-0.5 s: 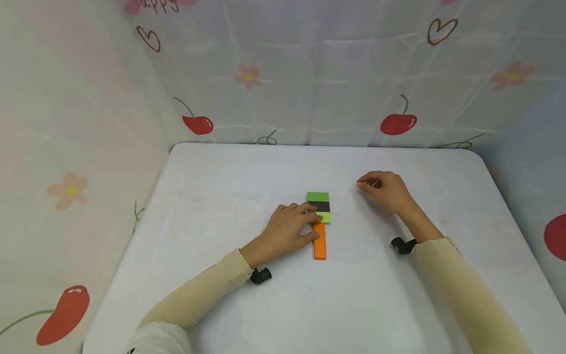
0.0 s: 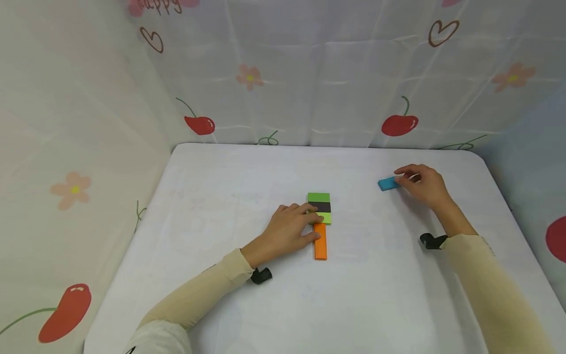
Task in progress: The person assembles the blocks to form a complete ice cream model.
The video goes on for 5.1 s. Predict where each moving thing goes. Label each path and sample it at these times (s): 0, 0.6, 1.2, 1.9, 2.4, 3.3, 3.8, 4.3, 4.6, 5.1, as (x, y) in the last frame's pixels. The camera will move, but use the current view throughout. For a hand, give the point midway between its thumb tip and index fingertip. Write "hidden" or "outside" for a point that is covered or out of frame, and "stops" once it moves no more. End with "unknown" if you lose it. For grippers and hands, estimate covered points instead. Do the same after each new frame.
blue rectangular block: (389, 183) (388, 183) (389, 183) (381, 185) (379, 185) (371, 185) (365, 185) (359, 184) (357, 184) (351, 183)
right hand: (398, 175) (398, 177) (400, 177) (393, 182) (391, 183) (383, 182) (377, 182) (371, 181) (368, 181) (362, 181)

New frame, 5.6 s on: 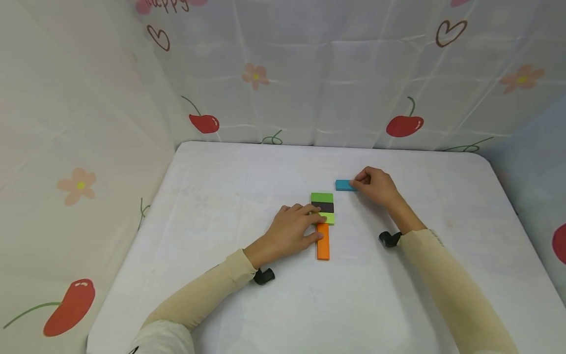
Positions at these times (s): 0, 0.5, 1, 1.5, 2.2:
blue rectangular block: (346, 185) (338, 186) (332, 186) (326, 187) (322, 187)
right hand: (357, 183) (349, 183) (342, 184) (337, 185) (333, 186)

